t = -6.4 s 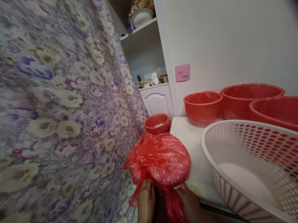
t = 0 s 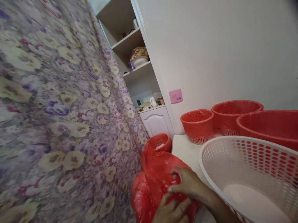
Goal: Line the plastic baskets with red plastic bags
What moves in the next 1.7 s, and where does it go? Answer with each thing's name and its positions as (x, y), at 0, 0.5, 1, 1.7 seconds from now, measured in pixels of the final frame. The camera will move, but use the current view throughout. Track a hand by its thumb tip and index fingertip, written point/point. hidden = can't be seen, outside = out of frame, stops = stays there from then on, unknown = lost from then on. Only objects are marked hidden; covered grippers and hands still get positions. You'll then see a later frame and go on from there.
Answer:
left hand: (184, 215)/(190, 199) (187, 217)/(193, 201) (170, 205)/(171, 193) (149, 154)/(148, 155)
right hand: (172, 186)/(170, 177) (168, 189)/(167, 170) (183, 164)/(179, 161) (184, 163)/(180, 162)

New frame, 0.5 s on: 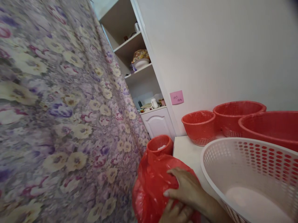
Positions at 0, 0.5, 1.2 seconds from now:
left hand: (189, 221)/(195, 204) (171, 208)/(172, 196) (151, 156)/(150, 157)
right hand: (169, 191)/(168, 173) (184, 167)/(180, 164) (185, 165)/(182, 164)

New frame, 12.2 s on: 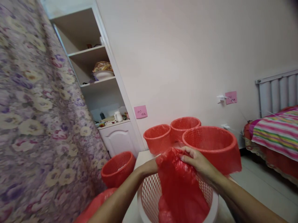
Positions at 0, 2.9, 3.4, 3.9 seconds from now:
red plastic bag: (179, 188) hidden (180, 202) (176, 188)

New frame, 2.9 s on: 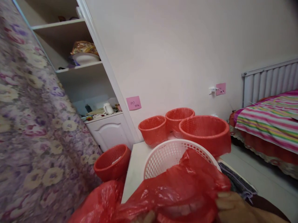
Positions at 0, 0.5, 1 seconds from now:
red plastic bag: hidden (181, 185) (178, 173)

